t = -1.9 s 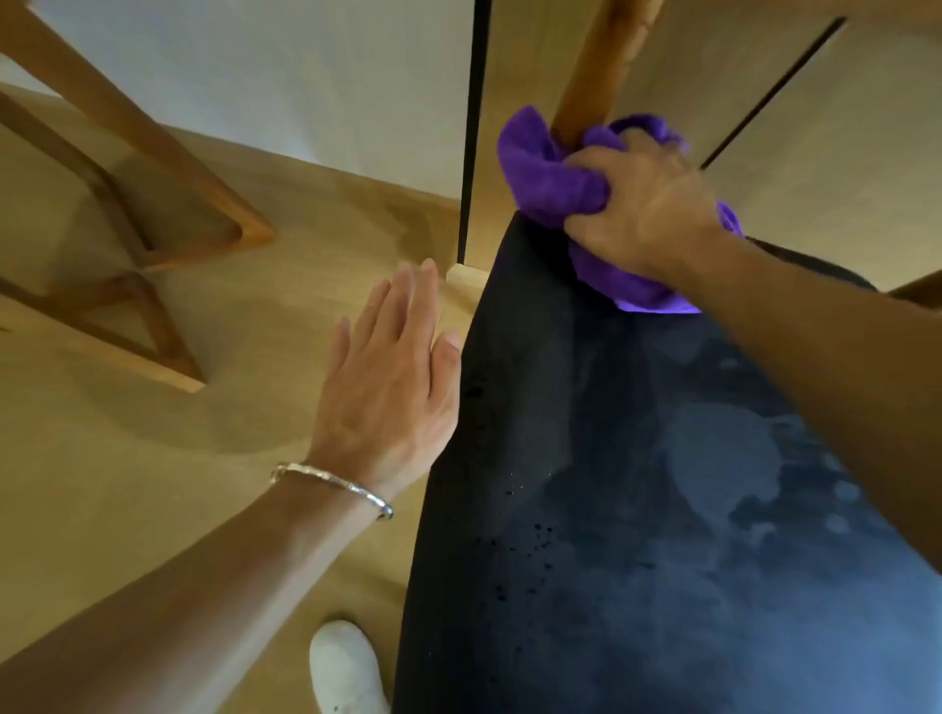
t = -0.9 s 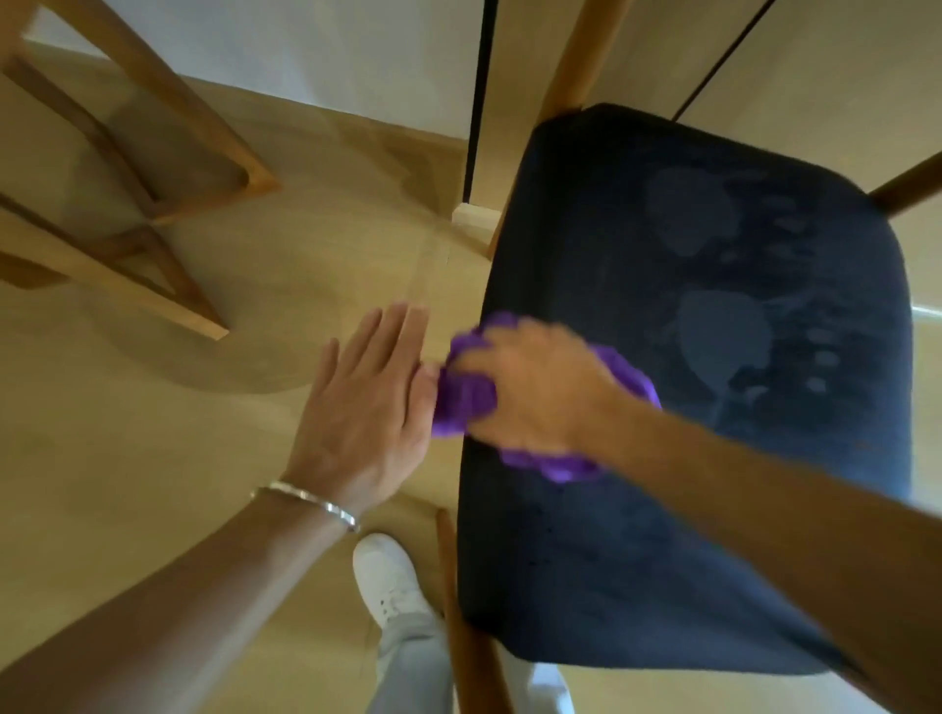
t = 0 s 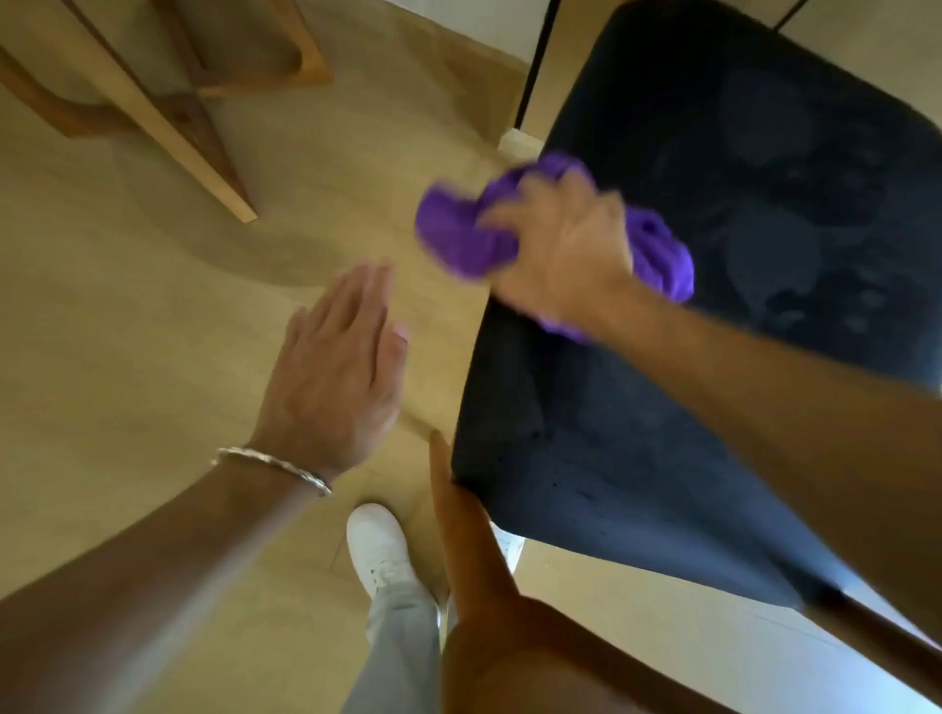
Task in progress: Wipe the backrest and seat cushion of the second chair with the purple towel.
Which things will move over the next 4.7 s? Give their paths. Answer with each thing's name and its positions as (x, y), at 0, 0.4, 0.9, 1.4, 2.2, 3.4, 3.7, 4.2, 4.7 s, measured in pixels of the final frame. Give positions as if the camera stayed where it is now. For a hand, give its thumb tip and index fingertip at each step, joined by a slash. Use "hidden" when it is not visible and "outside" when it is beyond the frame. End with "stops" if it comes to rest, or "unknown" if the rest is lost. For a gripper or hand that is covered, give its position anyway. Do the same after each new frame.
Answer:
purple towel: (548, 241) (522, 353) (607, 489) (553, 372) (688, 465) (823, 102) (723, 242) (676, 87) (826, 103)
left hand: (396, 324)/(381, 270) (408, 387)/(405, 318) (423, 455)/(446, 368) (457, 388)/(456, 301) (655, 255)/(649, 166) (738, 56)/(731, 6) (730, 67)/(709, 26) outside (725, 24)/outside
right hand: (487, 244)/(489, 222) (440, 364)/(425, 333) (565, 579)/(528, 532) (503, 463)/(478, 410) (678, 525)/(647, 486) (753, 101)/(783, 60) (697, 262)/(674, 211) (613, 62)/(615, 42) (767, 112)/(777, 82)

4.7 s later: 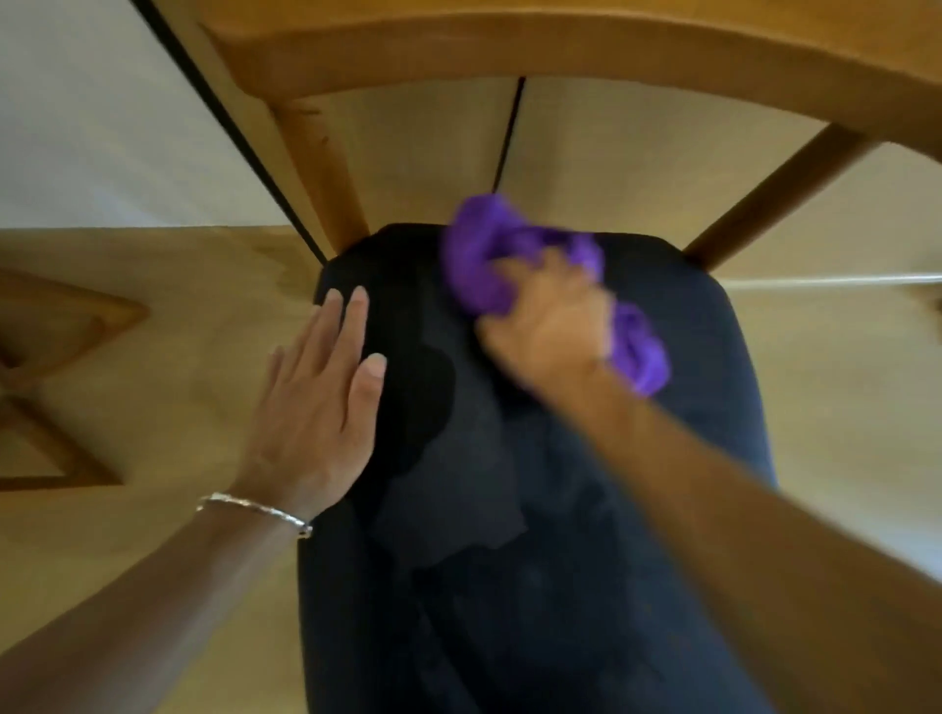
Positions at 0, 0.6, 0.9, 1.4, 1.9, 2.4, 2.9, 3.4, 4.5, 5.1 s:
purple towel: (545, 287) (595, 341) (578, 364) (629, 356) (388, 472) (425, 538) (468, 382) (522, 467) (659, 504) (693, 318)
left hand: (371, 354)/(351, 285) (499, 342)/(489, 273) (503, 360)/(484, 295) (388, 388)/(376, 311) (239, 457)/(226, 372) (388, 378)/(371, 297) (309, 374)/(299, 302) (428, 380)/(418, 305) (573, 366)/(559, 300) (606, 340)/(612, 281)
right hand: (495, 318)/(497, 276) (548, 369)/(546, 322) (548, 380)/(533, 332) (566, 352)/(575, 322) (286, 525)/(269, 472) (375, 657)/(356, 512) (452, 413)/(441, 327) (501, 551)/(469, 478) (625, 518)/(612, 435) (664, 306)/(704, 259)

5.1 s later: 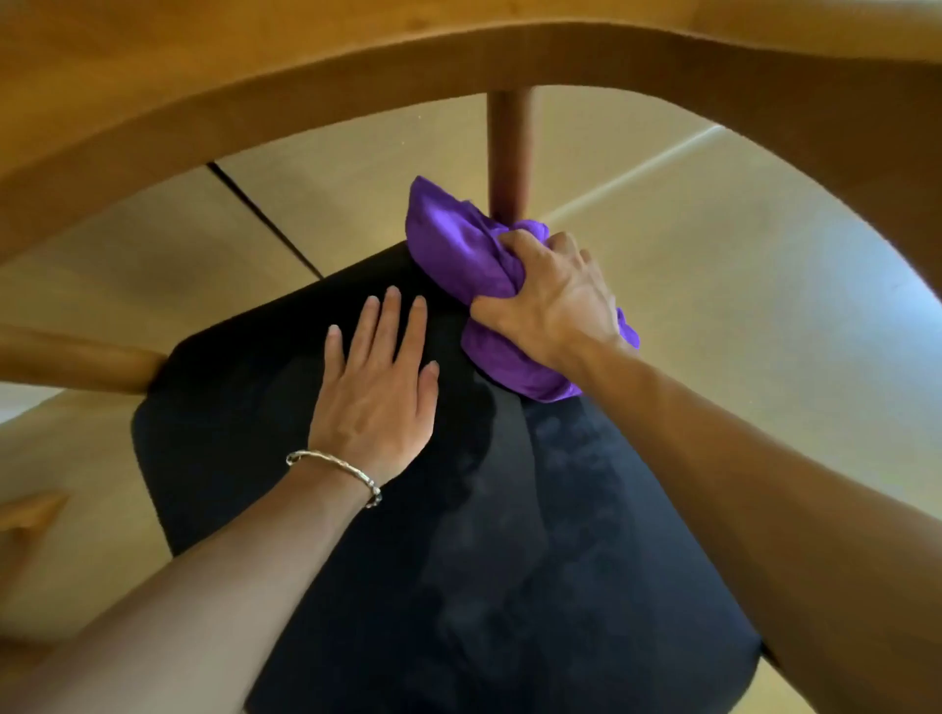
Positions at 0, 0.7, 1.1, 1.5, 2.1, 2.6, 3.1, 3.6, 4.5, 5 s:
purple towel: (508, 291) (575, 390) (583, 412) (506, 540) (478, 563) (526, 566) (648, 544) (668, 581) outside outside
left hand: (429, 359)/(414, 295) (444, 416)/(468, 355) (441, 415)/(467, 350) (439, 415)/(468, 354) (443, 416)/(469, 355) (429, 505)/(478, 449) stops
right hand: (471, 297)/(493, 228) (556, 379)/(606, 344) (552, 403)/(608, 364) (452, 534)/(518, 496) (418, 564)/(484, 538) (482, 551)/(537, 541) (636, 526)/(694, 494) (676, 559)/(775, 530) (506, 697)/(553, 660) outside/(537, 697)

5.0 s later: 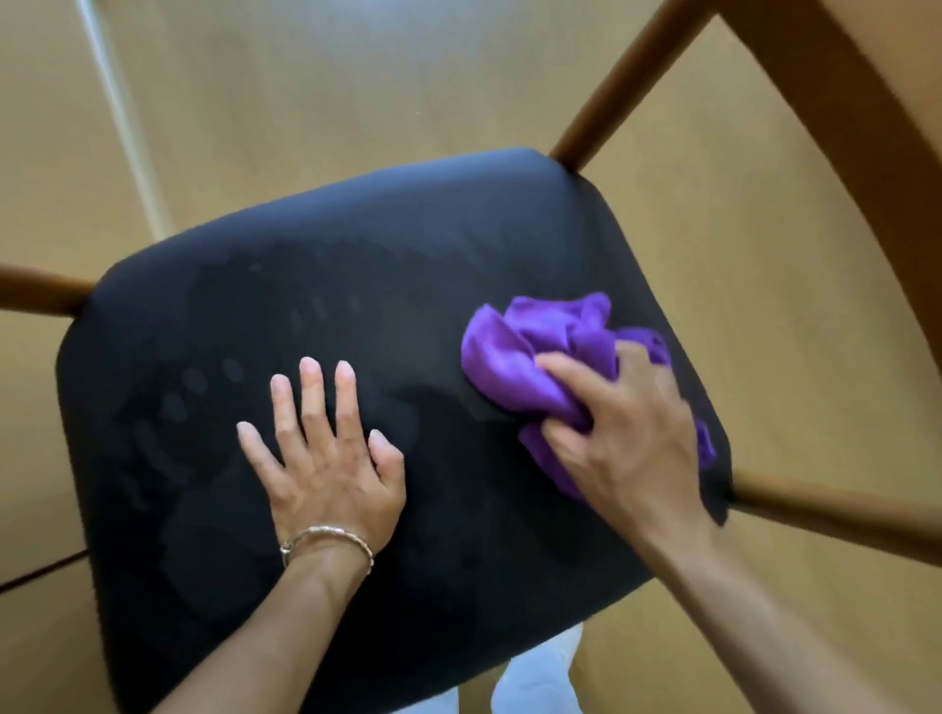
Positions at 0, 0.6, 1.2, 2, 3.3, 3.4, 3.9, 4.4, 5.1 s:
purple towel: (574, 386) (558, 298) (524, 202) (655, 422) (523, 445) (560, 420) (541, 335) (448, 446) (349, 464)
left hand: (369, 436)/(334, 373) (464, 349)/(441, 284) (464, 358)/(438, 293) (464, 359)/(439, 295) (209, 494)/(176, 438) (210, 489)/(180, 436) (180, 504)/(148, 438) (210, 499)/(169, 443) (162, 534)/(122, 481)
right hand: (542, 414)/(543, 355) (554, 304)/(543, 252) (515, 184)/(503, 139) (635, 431)/(646, 376) (499, 448)/(505, 400) (527, 406)/(544, 364) (505, 344)/(520, 278) (426, 504)/(389, 440) (342, 522)/(283, 494)

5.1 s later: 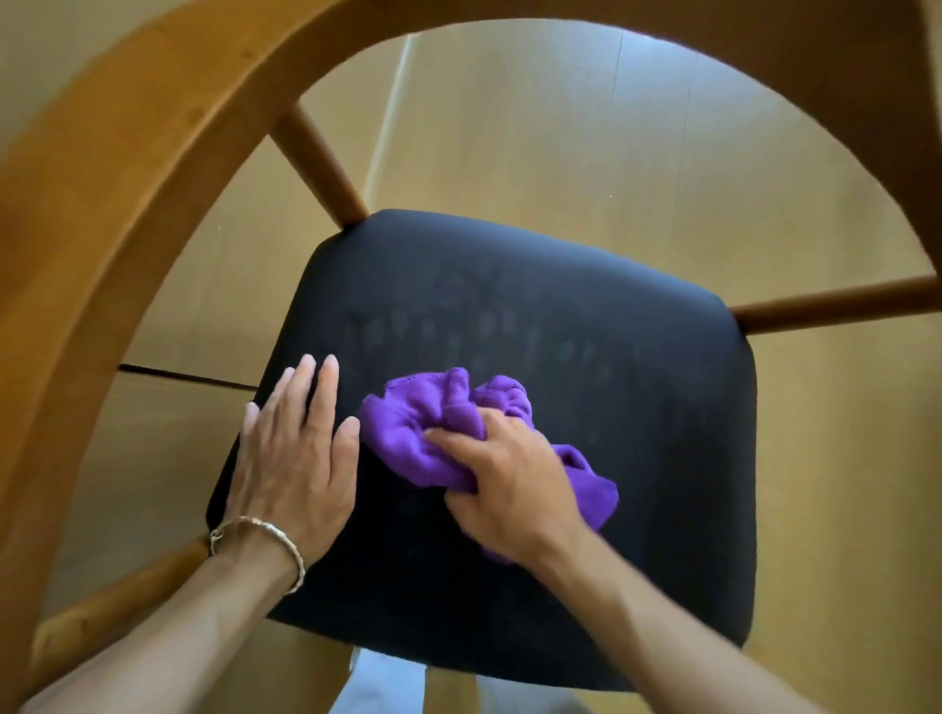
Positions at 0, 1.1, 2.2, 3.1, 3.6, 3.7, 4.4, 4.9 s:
purple towel: (478, 449) (411, 517) (312, 578) (386, 297) (406, 251) (429, 232) (457, 328) (523, 505)
left hand: (349, 419)/(327, 362) (301, 594)/(242, 547) outside/(206, 692) (269, 600)/(206, 557) (306, 434)/(248, 405) (346, 397)/(285, 362) (392, 434)/(337, 394) (390, 601)/(333, 551)
right hand: (453, 487)/(420, 440) (395, 584)/(353, 560) (259, 667)/(234, 641) (343, 304)/(315, 266) (375, 256)/(334, 217) (403, 231)/(370, 194) (446, 339)/(412, 301) (508, 541)/(469, 504)

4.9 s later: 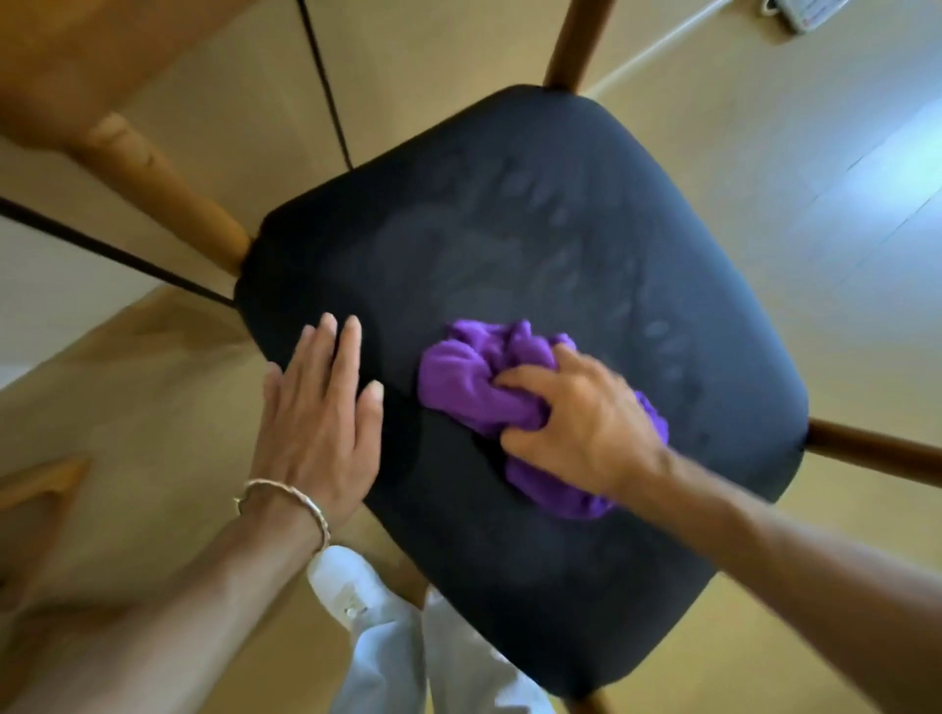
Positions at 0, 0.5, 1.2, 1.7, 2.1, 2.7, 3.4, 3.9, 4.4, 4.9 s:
purple towel: (533, 409) (433, 438) (422, 504) (444, 502) (501, 267) (614, 266) (691, 305) (672, 316) outside outside
left hand: (372, 385)/(347, 317) (286, 398)/(257, 327) (242, 392)/(236, 311) (264, 381)/(254, 307) (388, 317)/(372, 259) (523, 290)/(506, 234) (553, 331)/(545, 270) (556, 270)/(550, 203) outside outside
right hand: (498, 427)/(484, 376) (386, 472)/(381, 430) (390, 597)/(380, 565) (397, 575)/(396, 546) (468, 253)/(467, 206) (586, 249)/(597, 211) (622, 318)/(677, 258) (635, 304)/(660, 265) unknown

